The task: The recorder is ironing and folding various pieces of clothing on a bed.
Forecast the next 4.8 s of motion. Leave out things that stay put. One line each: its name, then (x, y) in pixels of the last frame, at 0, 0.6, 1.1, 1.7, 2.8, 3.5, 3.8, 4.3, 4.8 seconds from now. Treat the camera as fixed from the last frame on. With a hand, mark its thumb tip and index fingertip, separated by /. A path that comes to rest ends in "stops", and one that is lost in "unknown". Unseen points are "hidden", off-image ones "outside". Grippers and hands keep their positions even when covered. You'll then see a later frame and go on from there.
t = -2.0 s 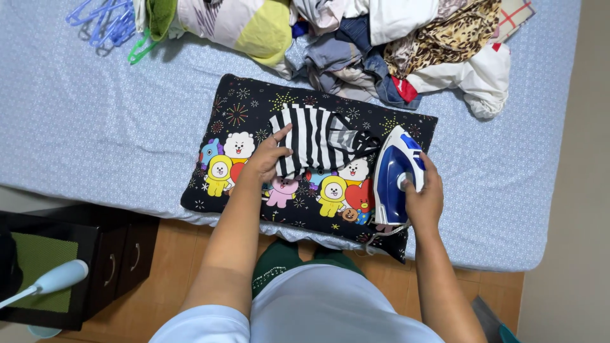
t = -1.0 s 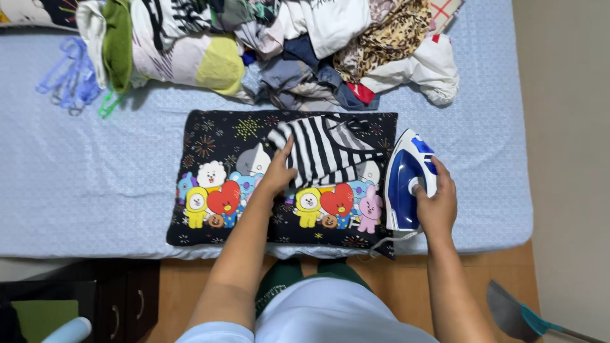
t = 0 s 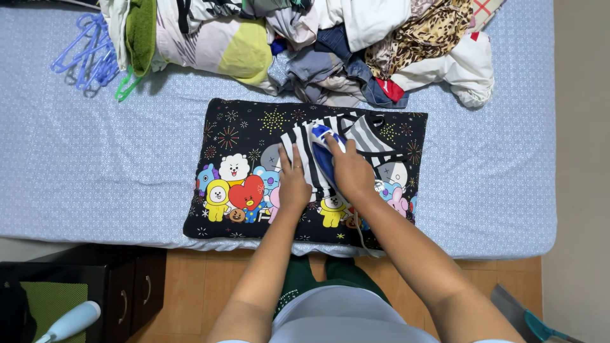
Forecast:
black and white striped tank top: (334, 152) (334, 152) (334, 152) (334, 152) (337, 148) (152, 121) (162, 127) (168, 146) (176, 131)
blue and white steam iron: (329, 157) (331, 156) (377, 167) (459, 180) (445, 156) stops
left hand: (306, 188)/(294, 145) (306, 189)/(293, 145) (305, 189)/(292, 146) (309, 182)/(295, 142) (318, 132)/(309, 129) (132, 147)/(136, 144) (154, 159)/(140, 159) (176, 174)/(149, 173) (261, 55)/(237, 35)
right hand: (340, 158)/(328, 135) (343, 157)/(331, 133) (393, 166)/(390, 141) (461, 181)/(475, 159) (341, 151)/(341, 146) (168, 113)/(170, 91) (205, 137)/(184, 120) (211, 150)/(201, 135) (321, 3)/outside

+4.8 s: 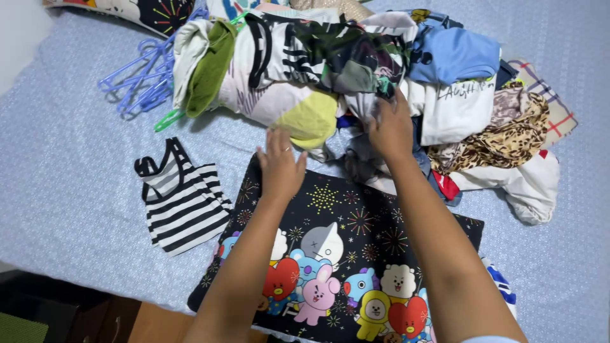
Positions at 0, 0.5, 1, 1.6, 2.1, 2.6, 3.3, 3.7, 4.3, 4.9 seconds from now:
white anime print T-shirt: (324, 55) (334, 78) (338, 210) (336, 244) (368, 250) (345, 267) (376, 166) (367, 206) (359, 209) (365, 221)
left hand: (305, 153)/(284, 128) (359, 135)/(354, 95) (329, 254)/(330, 249) (321, 255)/(322, 248) (359, 302)/(362, 258) (320, 332)/(341, 290) (335, 158)/(341, 151) (308, 261)/(308, 234) (310, 266)/(313, 254) (324, 272)/(324, 263)
right hand: (377, 118)/(385, 96) (379, 140)/(386, 121) (365, 279)/(371, 269) (365, 296)/(371, 271) (428, 285)/(437, 283) outside/(365, 287) (510, 202)/(516, 188) (409, 282)/(413, 268) (359, 263)/(351, 237) (374, 290)/(373, 275)

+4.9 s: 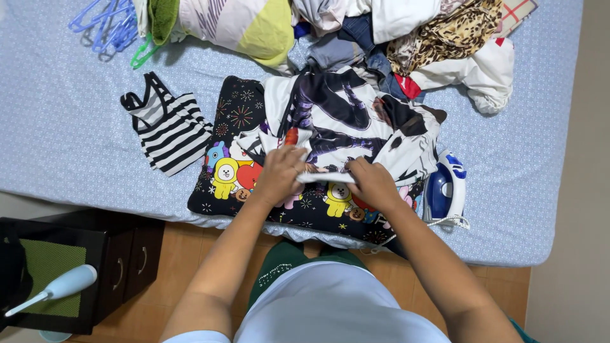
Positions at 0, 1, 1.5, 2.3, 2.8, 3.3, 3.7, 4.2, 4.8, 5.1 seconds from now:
white anime print T-shirt: (343, 129) (360, 46) (328, 108) (366, 70) (343, 113) (346, 124) (344, 124) (333, 134) (330, 135) (331, 141)
left hand: (301, 171)/(300, 161) (274, 27)/(277, 25) (297, 159)/(303, 147) (300, 51)/(301, 44) (287, 155)/(293, 146) (286, 150)/(289, 143) (252, 114)/(249, 107) (265, 181)/(266, 164) (313, 194)/(317, 183) (330, 196)/(330, 164)
right hand: (352, 183)/(349, 169) (497, 78)/(493, 58) (391, 178)/(386, 161) (471, 99)/(467, 74) (410, 190)/(414, 172) (391, 203)/(389, 193) (392, 196)/(390, 186) (398, 209)/(398, 200) (400, 217)/(403, 201) (358, 206)/(391, 169)

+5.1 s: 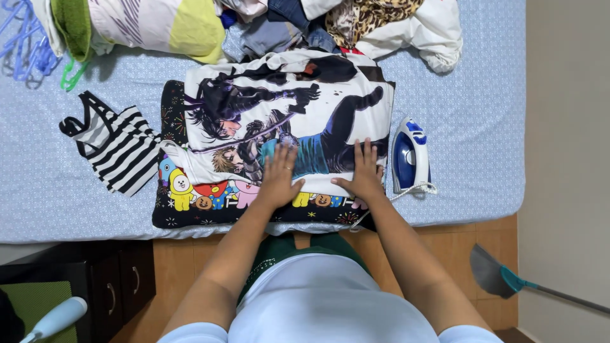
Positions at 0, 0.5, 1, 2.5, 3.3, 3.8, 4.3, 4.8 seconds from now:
blue and white steam iron: (411, 157) (411, 164) (425, 152) (329, 164) (398, 174) (408, 175) (310, 177) (244, 182)
left hand: (302, 179)/(296, 147) (295, 194)/(284, 144) (295, 194)/(285, 144) (292, 192)/(275, 141) (341, 190)/(347, 145) (327, 191)/(336, 148) (266, 166)/(239, 148) (224, 158)/(214, 142)
right hand: (332, 184)/(358, 141) (409, 164)/(442, 152) (424, 167)/(428, 157) (339, 166)/(348, 154) (394, 181)/(396, 177) (405, 181)/(405, 178) (327, 173)/(328, 161) (290, 175)/(289, 161)

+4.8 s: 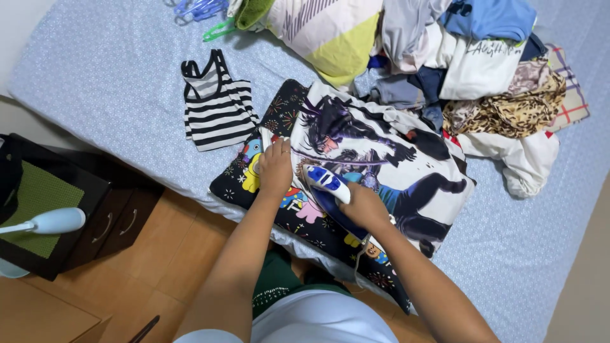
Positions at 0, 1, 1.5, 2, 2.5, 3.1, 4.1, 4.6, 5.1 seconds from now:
blue and white steam iron: (332, 195) (331, 183) (305, 164) (297, 155) (293, 138) (332, 191) (316, 148) (296, 136) (294, 147)
white anime print T-shirt: (374, 162) (358, 155) (348, 147) (355, 149) (358, 151) (361, 149) (373, 158) (366, 155) (363, 150)
left hand: (286, 157)/(287, 139) (261, 133)/(255, 137) (258, 144)/(250, 135) (263, 150)/(260, 129) (256, 155)/(251, 134) (282, 157)/(275, 133) (291, 118)/(289, 123) (271, 142)/(262, 131) (260, 146)/(258, 140)
right hand: (342, 205)/(346, 192) (336, 191)/(344, 182) (314, 166)/(320, 156) (305, 162)/(309, 153) (299, 143)/(305, 137) (342, 203)/(346, 189) (321, 155)/(330, 147) (304, 142)/(311, 136) (306, 145)/(309, 142)

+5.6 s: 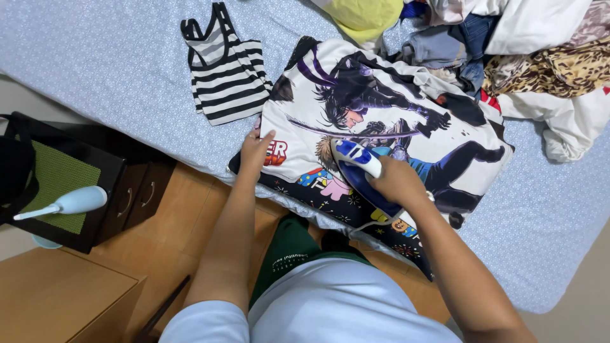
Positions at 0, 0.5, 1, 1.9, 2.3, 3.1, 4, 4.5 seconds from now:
blue and white steam iron: (362, 171) (331, 148) (317, 145) (309, 158) (288, 156) (350, 147) (290, 160) (284, 167)
white anime print T-shirt: (386, 124) (376, 123) (367, 125) (369, 130) (372, 128) stops
left hand: (270, 130)/(268, 133) (263, 146)/(259, 145) (272, 159)/(269, 150) (269, 165)/(261, 160) (262, 170)/(253, 167) (280, 162)/(279, 156) (260, 171)/(258, 171) (260, 171)/(254, 167)
right hand: (370, 179)/(377, 168) (340, 155)/(346, 143) (324, 153)/(326, 142) (320, 166)/(323, 154) (301, 162)/(304, 157) (349, 155)/(363, 143) (298, 170)/(303, 154) (295, 180)/(298, 167)

